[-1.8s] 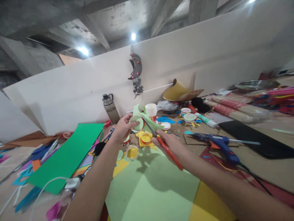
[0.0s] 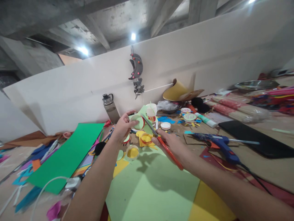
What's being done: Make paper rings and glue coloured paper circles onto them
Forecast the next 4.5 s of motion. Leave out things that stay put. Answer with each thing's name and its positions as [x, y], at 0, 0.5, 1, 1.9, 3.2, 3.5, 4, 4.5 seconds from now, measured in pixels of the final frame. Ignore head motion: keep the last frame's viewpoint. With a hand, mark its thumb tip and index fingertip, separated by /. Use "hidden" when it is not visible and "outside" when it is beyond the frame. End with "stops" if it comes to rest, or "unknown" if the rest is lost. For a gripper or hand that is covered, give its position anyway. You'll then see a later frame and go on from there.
light green paper scrap: [145, 115] [145, 116] [145, 116] [148, 119] [148, 124] [148, 126] [147, 126] [151, 127]

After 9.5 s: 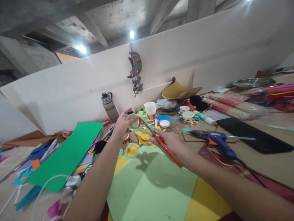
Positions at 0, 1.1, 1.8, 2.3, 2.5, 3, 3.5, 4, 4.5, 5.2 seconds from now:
red and yellow scissors: [157, 137] [158, 136] [158, 137] [158, 136] [158, 136] [158, 137] [158, 137] [158, 136] [158, 137] [168, 124]
red paper ring with green circle: [134, 122] [138, 124] [136, 123] [138, 124] [138, 124] [136, 123] [135, 122] [136, 122] [136, 123] [144, 143]
left hand: [138, 118]/[132, 108] [142, 120]/[137, 109] [140, 119]/[134, 109] [142, 120]/[136, 109] [142, 121]/[136, 109] [142, 120]/[135, 109] [140, 120]/[133, 108] [143, 121]/[136, 109] [142, 121]/[136, 109] [149, 137]/[148, 134]
right hand: [150, 139]/[156, 141] [151, 138]/[154, 140] [150, 137]/[155, 141] [151, 137]/[154, 140] [150, 137]/[155, 140] [149, 137]/[155, 140] [150, 138]/[156, 141] [151, 138]/[157, 140] [150, 138]/[156, 141] [163, 118]/[164, 126]

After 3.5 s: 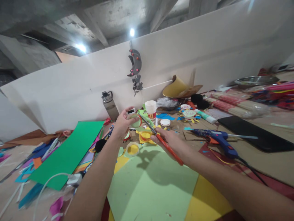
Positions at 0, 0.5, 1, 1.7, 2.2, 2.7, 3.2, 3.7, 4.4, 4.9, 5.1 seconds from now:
red and yellow scissors: [158, 136] [158, 135] [158, 135] [169, 123] [176, 119] [172, 121] [173, 121] [172, 122] [167, 127] [162, 131] [163, 131]
red paper ring with green circle: [135, 121] [136, 121] [136, 122] [144, 141] [155, 162] [155, 162] [155, 162] [155, 162] [145, 132] [147, 132] [146, 135]
light green paper scrap: hidden hidden hidden hidden [145, 142] [143, 131] [145, 120] hidden hidden hidden hidden
left hand: [140, 119]/[133, 107] [143, 119]/[136, 107] [142, 120]/[136, 108] [150, 136]/[148, 133] [147, 133]/[145, 132] [144, 132]/[141, 127] [139, 129]/[141, 123] [152, 137]/[148, 140] [144, 135]/[148, 125] [156, 139]/[146, 126] [147, 128]/[143, 126]
right hand: [151, 137]/[156, 140] [151, 137]/[158, 139] [151, 137]/[156, 140] [163, 117]/[165, 125] [169, 112]/[172, 119] [165, 116]/[170, 123] [165, 117]/[170, 121] [163, 118]/[168, 121] [158, 123]/[165, 128] [153, 134]/[157, 129] [153, 132]/[155, 127]

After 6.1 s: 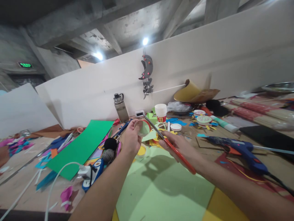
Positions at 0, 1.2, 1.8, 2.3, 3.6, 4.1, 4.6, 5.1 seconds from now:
red and yellow scissors: [165, 139] [165, 140] [165, 141] [164, 141] [172, 132] [177, 131] [177, 130] [176, 133]
red paper ring with green circle: [143, 128] [142, 127] [142, 128] [140, 126] [150, 131] [164, 130] stops
left hand: [142, 120]/[140, 122] [142, 121]/[139, 122] [142, 121]/[140, 122] [142, 120]/[139, 120] [153, 128]/[152, 125] [166, 140]/[163, 123] [158, 132]/[161, 125] [163, 139]/[160, 120]
right hand: [158, 142]/[161, 144] [157, 143]/[163, 146] [157, 144]/[164, 146] [157, 145]/[163, 147] [161, 134]/[163, 125] [166, 133]/[170, 133] [166, 132]/[172, 131] [166, 134]/[170, 137]

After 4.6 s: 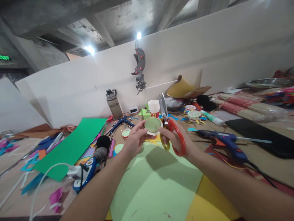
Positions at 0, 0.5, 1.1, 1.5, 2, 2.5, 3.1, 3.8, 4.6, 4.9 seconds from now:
red and yellow scissors: [168, 126] [167, 128] [158, 132] stops
red paper ring with green circle: [153, 126] [154, 127] [135, 118] [136, 119] [137, 118] [132, 118] [134, 119] stops
left hand: [150, 128]/[153, 121] [155, 135]/[152, 117] [137, 120]/[134, 113] [140, 122]/[132, 113] [142, 123]/[132, 113] [134, 119]/[131, 113] [132, 120]/[135, 116] [127, 117]/[139, 117] [125, 115]/[135, 116] [126, 116]/[137, 116]
right hand: [158, 128]/[163, 127] [158, 130]/[162, 133] [153, 136]/[156, 135] [152, 136]/[155, 136] [152, 136]/[152, 134] [151, 136]/[152, 134] [152, 135]/[153, 133] [152, 136]/[154, 130] stops

